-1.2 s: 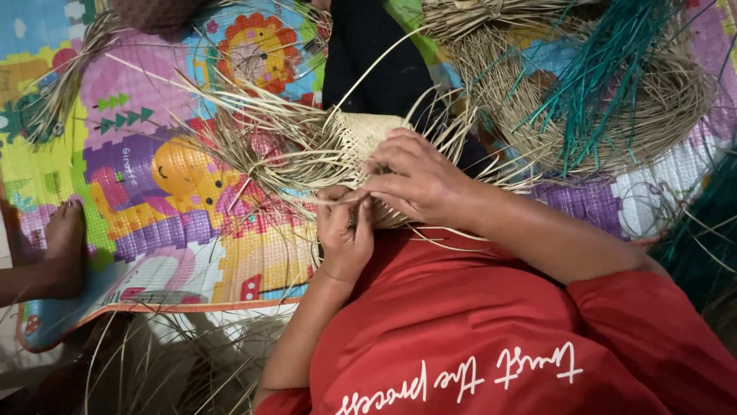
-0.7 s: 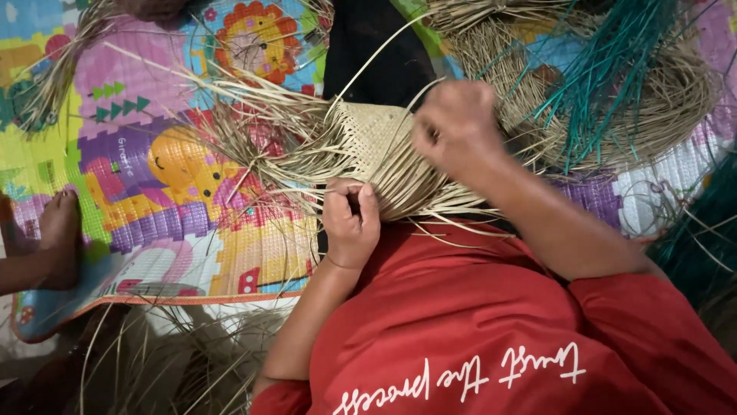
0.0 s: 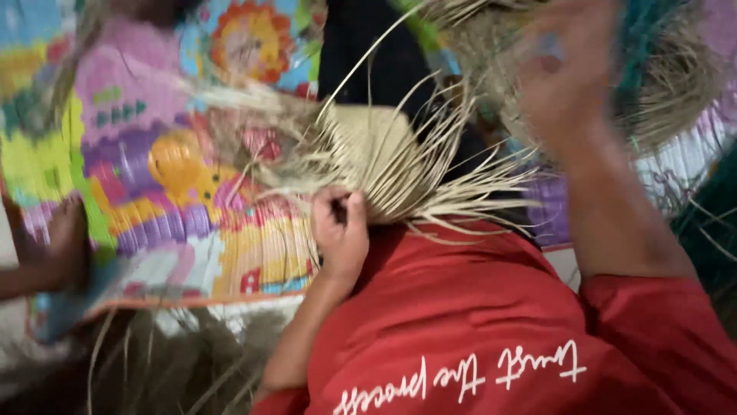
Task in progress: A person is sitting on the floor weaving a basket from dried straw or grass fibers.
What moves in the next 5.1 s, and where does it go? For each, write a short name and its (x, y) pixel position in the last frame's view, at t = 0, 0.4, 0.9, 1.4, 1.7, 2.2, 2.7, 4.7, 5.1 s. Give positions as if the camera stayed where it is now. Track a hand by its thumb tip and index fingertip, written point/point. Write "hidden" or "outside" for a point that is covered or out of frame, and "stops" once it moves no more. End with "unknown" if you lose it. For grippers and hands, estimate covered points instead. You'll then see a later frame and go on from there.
partly woven straw basket: (366, 152) (361, 155) (361, 157) (361, 159) (362, 171) (359, 163) (358, 158) (365, 161) (369, 161)
left hand: (356, 199)/(346, 194) (351, 200)/(340, 198) (352, 199)/(342, 201) (360, 204)/(358, 204) (361, 199)/(359, 196) (357, 196)/(350, 195) (360, 191)/(352, 190) (355, 191)/(353, 194) (360, 195)/(357, 195)
right hand: (516, 54)/(523, 52) (359, 190)/(355, 185) (356, 189)/(353, 186) (347, 213)/(355, 205) (370, 213)/(307, 143) (363, 198)/(359, 194) (344, 188)/(343, 183) (437, 122)/(442, 125) (533, 90)/(538, 86)

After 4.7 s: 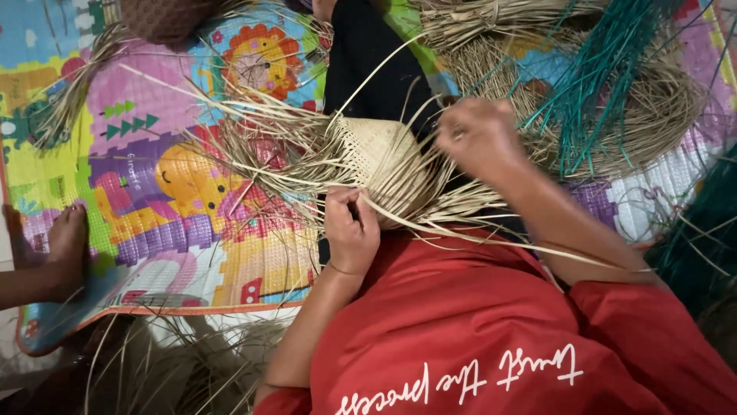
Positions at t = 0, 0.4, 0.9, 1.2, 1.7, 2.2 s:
left hand: (364, 190)/(361, 193) (368, 194)/(365, 194) (364, 194)/(361, 194) (356, 201)/(357, 191) (373, 203)/(365, 193) (356, 197)/(356, 192)
right hand: (445, 128)/(450, 130) (533, 106)/(538, 103) (377, 207)/(358, 180) (377, 220)/(365, 175) stops

